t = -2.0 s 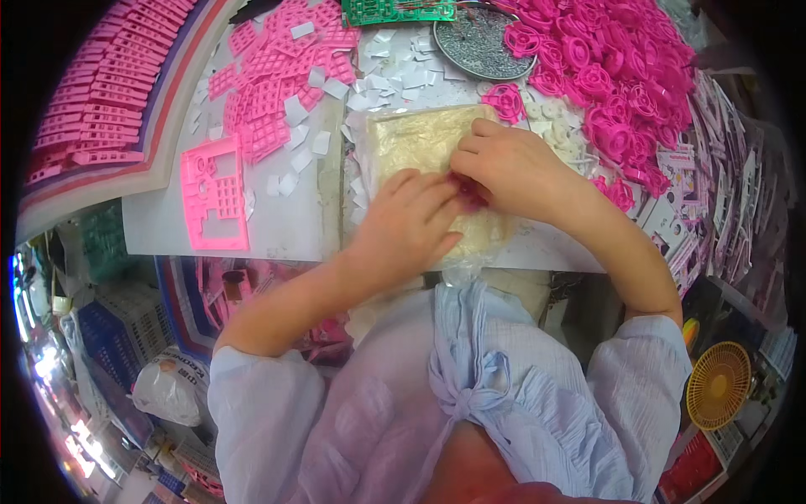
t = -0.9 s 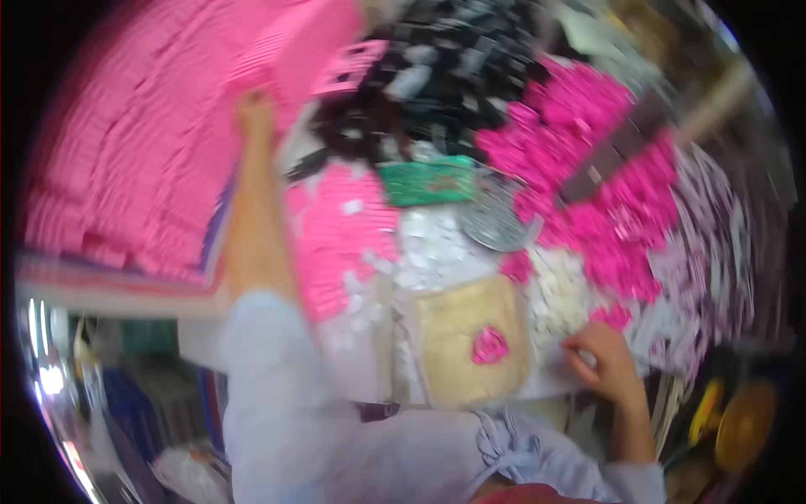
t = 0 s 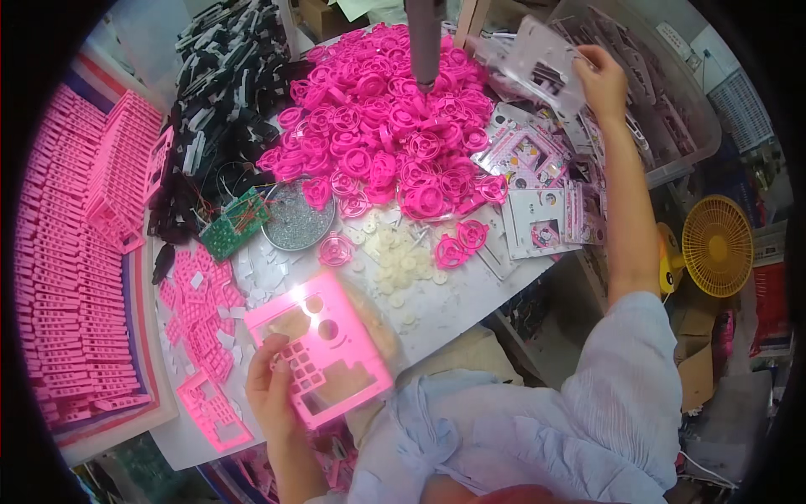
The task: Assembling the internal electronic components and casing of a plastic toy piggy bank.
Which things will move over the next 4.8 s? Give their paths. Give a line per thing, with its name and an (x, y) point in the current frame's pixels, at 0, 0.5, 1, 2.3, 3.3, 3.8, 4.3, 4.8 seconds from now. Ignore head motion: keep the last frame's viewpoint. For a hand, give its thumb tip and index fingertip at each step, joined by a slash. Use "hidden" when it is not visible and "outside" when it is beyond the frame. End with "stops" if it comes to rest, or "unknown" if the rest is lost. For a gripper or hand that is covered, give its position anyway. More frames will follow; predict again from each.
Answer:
pink piggy bank front panel: (317, 349) (344, 341) (296, 328) (297, 336) (281, 331) (276, 329) (280, 325) (277, 309)
Hello Kitty printed face card: (544, 66) (409, 351) (316, 340) (308, 354) (290, 339) (282, 338) (287, 336) (286, 314)
left hand: (281, 362)/(276, 338) (270, 347)/(318, 322) (287, 346)/(263, 323) (330, 358)/(246, 333) (239, 345)/(251, 334) (236, 347)/(252, 334) (231, 345)/(242, 326) (254, 358)/(274, 357)
right hand: (570, 60)/(573, 49) (454, 281)/(449, 277) (343, 328)/(321, 296) (334, 373)/(298, 317) (367, 365)/(337, 320) (359, 381)/(324, 332) (354, 353)/(340, 320) (355, 332)/(336, 302)

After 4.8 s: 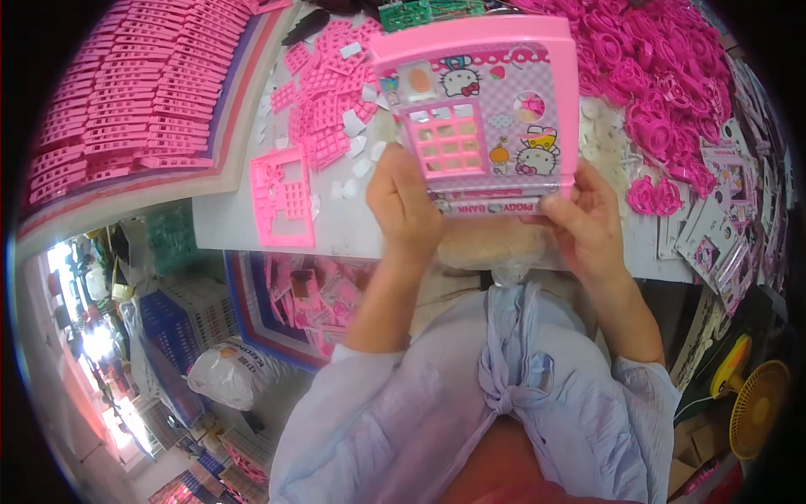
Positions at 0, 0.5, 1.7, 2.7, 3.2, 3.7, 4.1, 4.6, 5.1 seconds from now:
pink piggy bank front panel: (479, 116) (489, 195) (488, 178) (479, 183) (472, 181) (480, 177) stops
small white plastic disc: hidden hidden (590, 207) (507, 192) stops
gray electric screwdriver: hidden hidden hidden hidden hidden outside (633, 33) (625, 169) (589, 157)
left hand: (402, 154)/(421, 168) (423, 187)/(445, 166) (493, 231)/(506, 218) (493, 227)/(494, 202) (491, 220)/(495, 198) (534, 54)/(528, 51) (531, 41)/(522, 42) (524, 203)/(533, 195) (510, 210)/(505, 176)
right hand: (545, 201)/(535, 156) (558, 196)/(537, 163) (589, 218)/(592, 203) (523, 185)/(524, 175) (528, 180)/(525, 155) unknown

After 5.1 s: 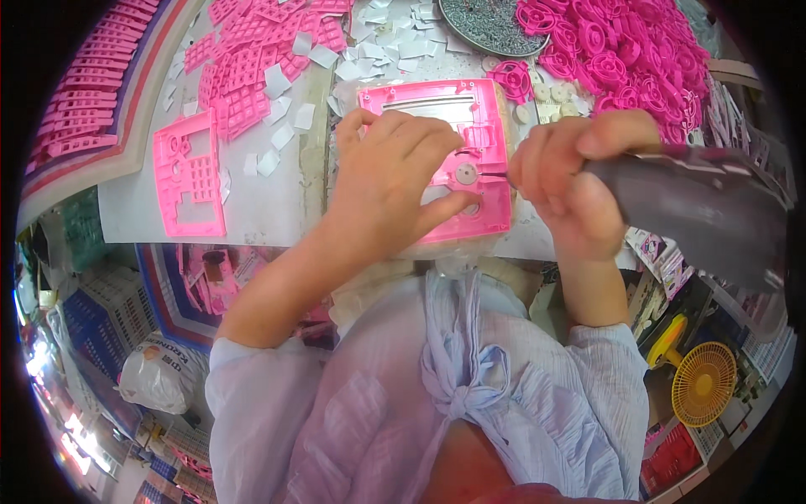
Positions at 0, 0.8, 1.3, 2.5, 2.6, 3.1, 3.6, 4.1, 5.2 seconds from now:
gray electric screwdriver: (674, 202) (703, 90) hidden hidden hidden hidden hidden hidden hidden
pink keypad button grid: hidden hidden (318, 16) hidden hidden (408, 165) stops
green and brown wired circuit board: outside outside outside outside outside hidden outside outside (348, 44)
green and brown wired circuit board: outside outside outside outside outside hidden (383, 70) (325, 19) (218, 30)
left hand: (461, 193)/(462, 155) (385, 86)/(371, 64) (295, 18)/(287, 7) (321, 102)/(319, 80) (306, 17)/(296, 17) unknown
right hand: (568, 191)/(586, 131) (674, 70)/(649, 11) (662, 112)/(701, 77) (409, 260)/(393, 157) (407, 261)/(391, 154) (500, 182)/(461, 97) outside outside outside

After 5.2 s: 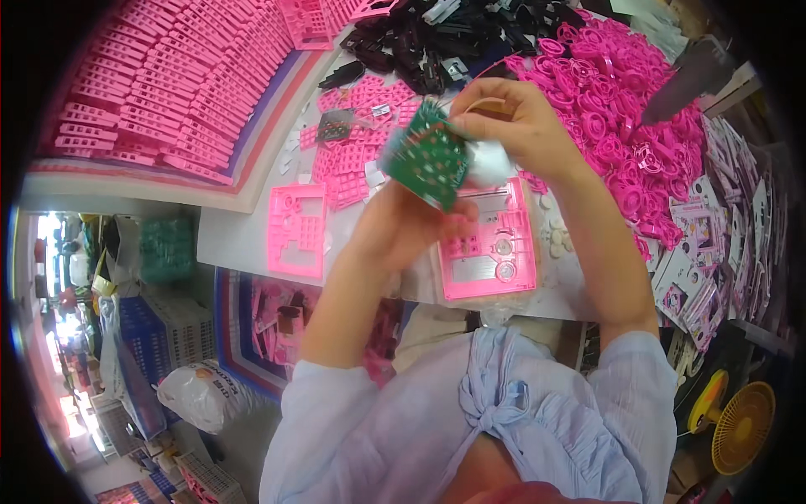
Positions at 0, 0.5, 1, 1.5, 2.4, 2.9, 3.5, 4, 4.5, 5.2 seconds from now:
gray electric screwdriver: (686, 81) (686, 81) (686, 81) (686, 81) (686, 81) (686, 81) (686, 81) (666, 86) (654, 89) (564, 106)
green and brown wired circuit board: (427, 156) (461, 179) (446, 200) (418, 216) (412, 240) (493, 302) (473, 235) (466, 234) stops
left hand: (403, 153)/(452, 153) (411, 168)/(452, 173) (426, 209)/(442, 180) (409, 226)/(420, 206) (398, 238)/(410, 216) (477, 326)/(489, 300) (430, 322)/(436, 283) (467, 307)/(464, 255) (515, 124)/(509, 126) (531, 99)/(527, 98)
right hand: (455, 126)/(447, 109) (478, 155)/(474, 149) (483, 177)/(456, 184) (491, 197)/(485, 193) (590, 298)/(578, 276) (507, 313)/(489, 271) (472, 230)/(465, 204) (480, 275)/(471, 233) (691, 76)/(679, 58) (599, 85)/(589, 69)

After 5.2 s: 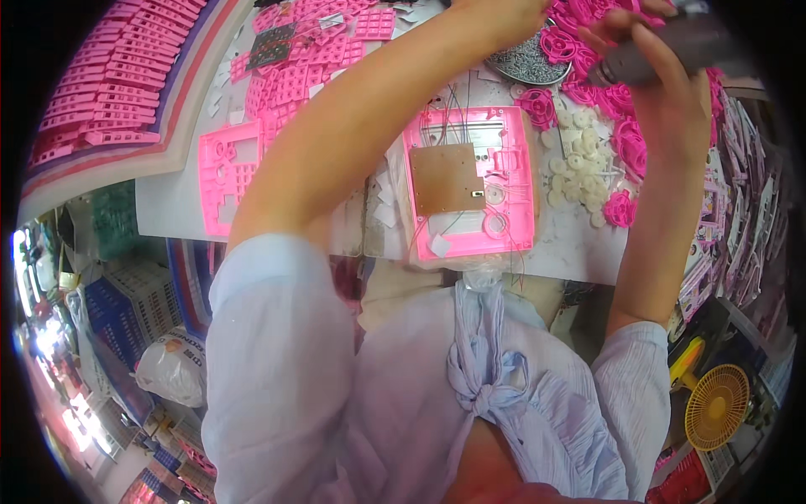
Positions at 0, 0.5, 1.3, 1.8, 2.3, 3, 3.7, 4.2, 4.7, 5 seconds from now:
gray electric screwdriver: (674, 48) (652, 248) (617, 236) (640, 214) (617, 126) (644, 178) (631, 187) (602, 242) (650, 188) (628, 149)
left hand: (532, 17)/(525, 15) (467, 230)/(462, 223) (458, 247)/(455, 234) (456, 213)/(441, 205) (445, 219)/(439, 214) (461, 202)/(458, 194) (511, 37)/(509, 34) (506, 29)/(499, 28) (436, 211)/(434, 206) (425, 196)/(412, 182)
right hand: (653, 25)/(638, 2) (604, 278)/(630, 194) (508, 262)/(546, 196) (531, 223)/(555, 169) (487, 131)/(504, 108) (554, 195)/(529, 139) (499, 199)/(506, 155) (430, 235)/(450, 202) (490, 212)/(472, 153) (435, 167)/(437, 129)

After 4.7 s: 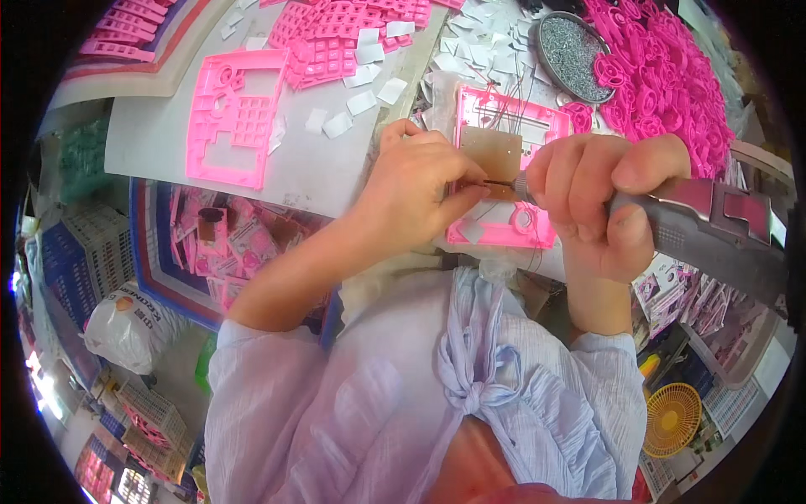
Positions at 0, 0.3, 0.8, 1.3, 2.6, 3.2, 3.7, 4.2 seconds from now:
gray electric screwdriver: (686, 227) (677, 190) (646, 141) (759, 179) (759, 179) (759, 179) hidden hidden
small white adhesive square: (471, 232) (471, 232) (473, 230) (486, 205) (491, 206) (500, 218) (482, 189) hidden
left hand: (470, 192)/(473, 187) (467, 175)/(464, 157) (466, 244)/(460, 224) (465, 211)/(465, 207) (462, 201)/(471, 196) (483, 215)/(486, 211) (472, 192)/(477, 179) (467, 203)/(485, 191)
right hand: (635, 222)/(624, 164) (579, 159)/(584, 124) (484, 124)/(510, 107) (501, 207)/(496, 162) (500, 213)/(494, 176) (501, 223)/(504, 212) (488, 228)/(489, 212) (486, 236)/(481, 215)

